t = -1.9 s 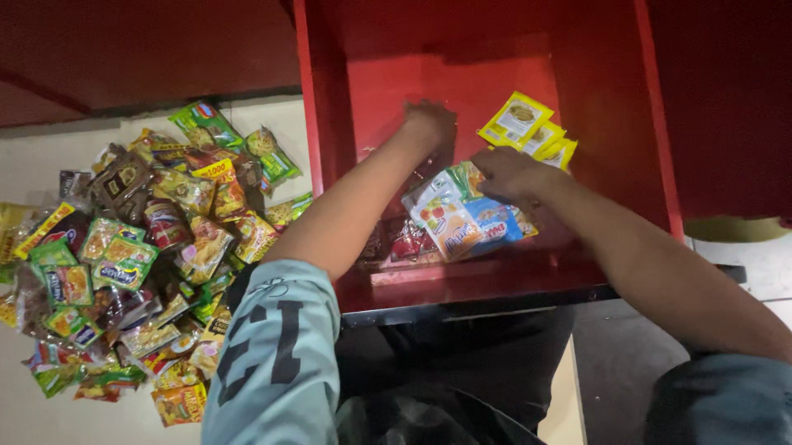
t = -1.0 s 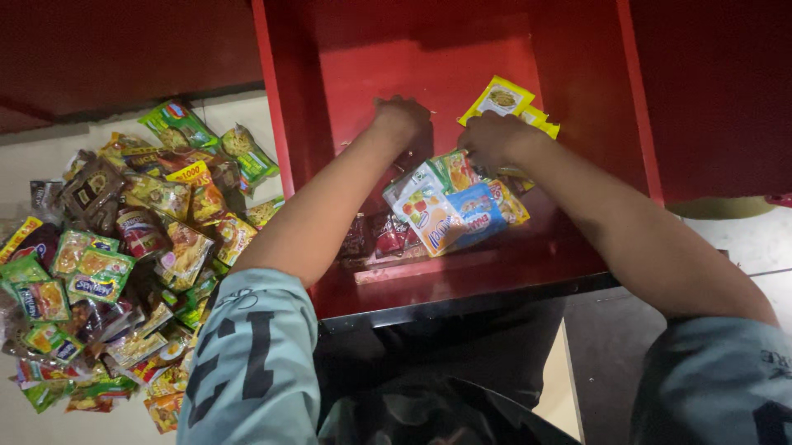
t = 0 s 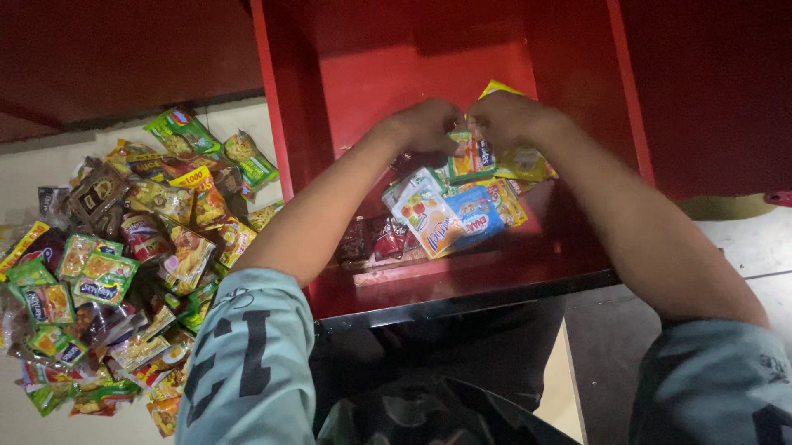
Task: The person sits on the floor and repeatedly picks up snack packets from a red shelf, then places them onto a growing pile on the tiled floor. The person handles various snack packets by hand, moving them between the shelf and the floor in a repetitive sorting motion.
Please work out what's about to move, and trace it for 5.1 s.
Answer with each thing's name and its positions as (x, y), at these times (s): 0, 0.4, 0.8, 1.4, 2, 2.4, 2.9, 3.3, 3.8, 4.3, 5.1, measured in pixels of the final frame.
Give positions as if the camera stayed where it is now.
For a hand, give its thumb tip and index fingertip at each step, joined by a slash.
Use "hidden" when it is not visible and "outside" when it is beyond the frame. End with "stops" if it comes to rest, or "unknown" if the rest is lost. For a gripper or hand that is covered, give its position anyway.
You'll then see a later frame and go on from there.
bunch of green Marimas sachets: (470, 153) (469, 147) (466, 102) (451, 86) (367, 135) (158, 300) (42, 377) (46, 353) (45, 360) (52, 355) (53, 363)
left hand: (460, 155)/(461, 133) (460, 146)/(458, 137) (457, 100)/(464, 102) (434, 86)/(440, 88) (352, 150)/(356, 124) (151, 315)/(146, 283) (45, 402)/outside (90, 355)/(40, 341) (80, 365)/(14, 365) (82, 361)/(33, 356) (84, 369)/outside
right hand: (487, 143)/(478, 129) (467, 124)/(468, 118) (462, 92)/(466, 88) (486, 65)/(452, 78) (389, 167)/(411, 65) outside/(89, 342) (63, 426)/(36, 368) (106, 355)/(82, 317) (106, 350)/(75, 319) (100, 357)/(78, 332) (37, 401)/outside

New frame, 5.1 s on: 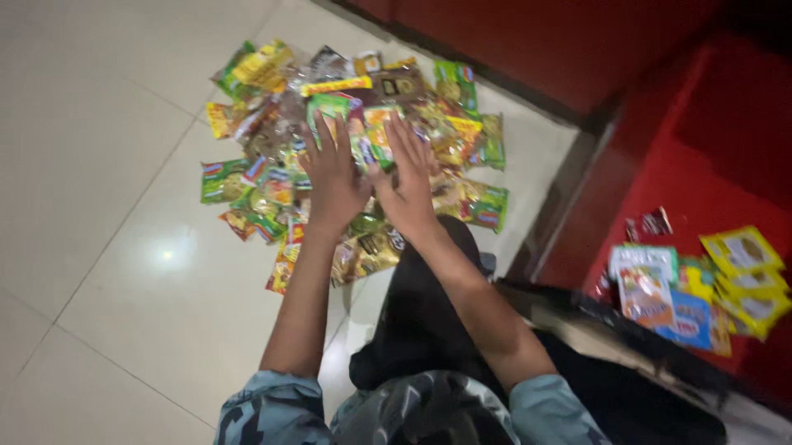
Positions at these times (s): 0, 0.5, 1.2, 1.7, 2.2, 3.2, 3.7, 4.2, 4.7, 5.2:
blue Enaak sachet: (688, 321) (688, 321) (688, 321) (688, 321) (688, 321) (688, 321) (688, 321) (700, 321) (699, 324) (707, 329)
left hand: (372, 168)/(338, 115) (598, 159)/(630, 92) (686, 254)/(687, 243) (652, 275)/(643, 256) (652, 272)/(652, 247) (667, 295)/(700, 281) (658, 311)/(680, 281) (669, 318)/(695, 288) (677, 306)/(687, 285) (684, 313)/(683, 306)
right hand: (373, 165)/(387, 120) (567, 211)/(624, 146) (723, 248)/(745, 231) (746, 261)/(747, 252) (725, 266)/(736, 252) (713, 309)/(717, 285) (710, 324)/(710, 282) (703, 325)/(691, 290) (694, 326)/(692, 288) (727, 330)/(715, 308)

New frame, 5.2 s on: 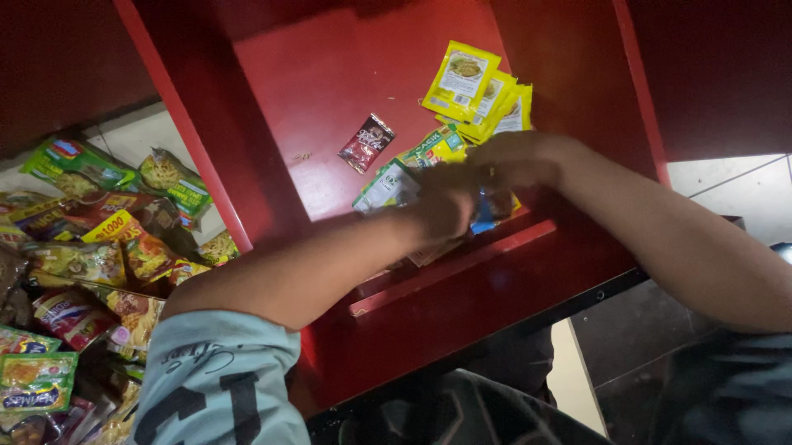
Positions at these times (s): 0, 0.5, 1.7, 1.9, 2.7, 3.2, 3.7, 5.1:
blue Enaak sachet: (485, 208) (480, 194) (486, 200) (489, 198) (492, 195) (460, 148) (446, 144) outside
yellow Masako sachet: hidden (503, 195) (503, 177) (506, 184) (508, 176) (497, 138) (488, 132) outside
left hand: (466, 202)/(463, 193) (479, 182)/(487, 170) (482, 215)/(493, 173) (480, 208)/(482, 171) (483, 204)/(492, 172) (452, 161)/(464, 121) (437, 158)/(442, 132) outside
right hand: (495, 199)/(476, 181) (487, 166)/(470, 145) (505, 166)/(489, 152) (514, 180)/(486, 152) (490, 166)/(483, 143) (463, 98)/(476, 98) (463, 107)/(477, 107) outside/(61, 402)

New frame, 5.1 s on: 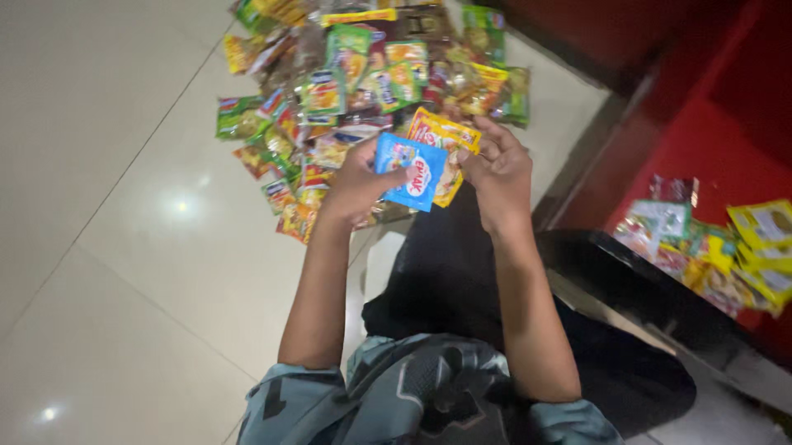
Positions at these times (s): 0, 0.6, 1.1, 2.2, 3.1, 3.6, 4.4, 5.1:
blue Enaak sachet: (410, 172) (354, 90) (346, 95) hidden hidden hidden hidden hidden
yellow Masako sachet: (445, 148) (391, 79) (394, 80) (430, 88) stops
bunch of yellow Masako sachets: hidden hidden hidden (772, 294) (717, 303) (712, 309) (713, 313) (748, 270)
left hand: (413, 171)/(410, 149) (358, 85)/(326, 44) (358, 91)/(341, 59) (753, 152)/outside (729, 228)/(743, 220) (699, 231)/(705, 222) (701, 227)/(705, 217) (687, 221)/(716, 218)
right hand: (460, 153)/(475, 120) (394, 79)/(411, 43) (375, 100)/(386, 67) (776, 217)/outside (727, 285)/(725, 259) (723, 291)/(727, 277) (725, 289)/(720, 282) (783, 263)/(772, 255)

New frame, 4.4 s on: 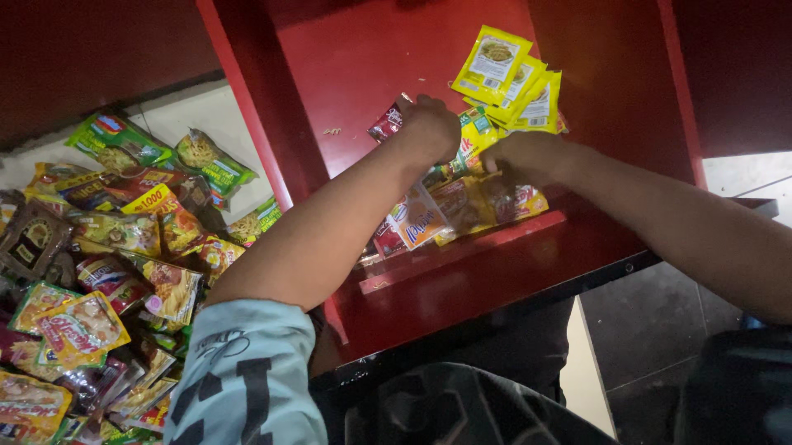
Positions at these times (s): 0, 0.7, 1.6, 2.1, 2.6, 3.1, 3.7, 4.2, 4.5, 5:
bunch of yellow Masako sachets: (520, 194) (503, 145) (492, 138) (464, 135) (137, 253) outside (22, 356) (27, 351) (27, 347) (37, 336)
left hand: (440, 147)/(439, 131) (423, 161)/(442, 131) (418, 157)/(429, 132) (408, 141)/(415, 82) (130, 326)/(26, 268) outside outside (26, 369)/outside (54, 347)/outside (65, 354)/outside
right hand: (503, 178)/(496, 174) (511, 127)/(501, 124) (507, 124)/(499, 115) (481, 116)/(473, 103) (113, 228)/(127, 217) (3, 423)/outside (48, 327)/(20, 290) (30, 348)/outside (48, 341)/(9, 318) (53, 324)/(22, 297)

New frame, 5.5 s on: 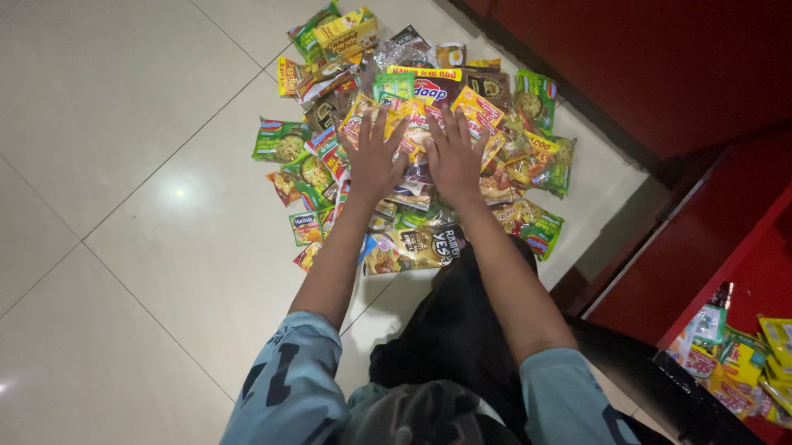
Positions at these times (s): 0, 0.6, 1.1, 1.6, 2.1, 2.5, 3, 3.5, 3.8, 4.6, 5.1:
bunch of yellow Masako sachets: (418, 131) (416, 135) (416, 133) (424, 130) (424, 128) (482, 131) stops
bunch of bright yellow white-label sachets: (780, 352) (780, 352) (780, 352) (780, 352) (780, 352) (780, 352) (780, 352) (790, 357) (773, 341) (748, 341) (750, 345)
left hand: (408, 153)/(406, 118) (420, 171)/(401, 127) (424, 165)/(403, 122) (419, 169)/(407, 113) (404, 153)/(399, 107) (478, 181)/(500, 107) (742, 263)/outside outside (746, 333)/outside outside (780, 355)/outside
right hand: (427, 143)/(429, 116) (419, 158)/(428, 123) (425, 163)/(429, 127) (422, 171)/(435, 117) (432, 163)/(453, 117) (509, 191)/(542, 135) outside outside outside outside outside

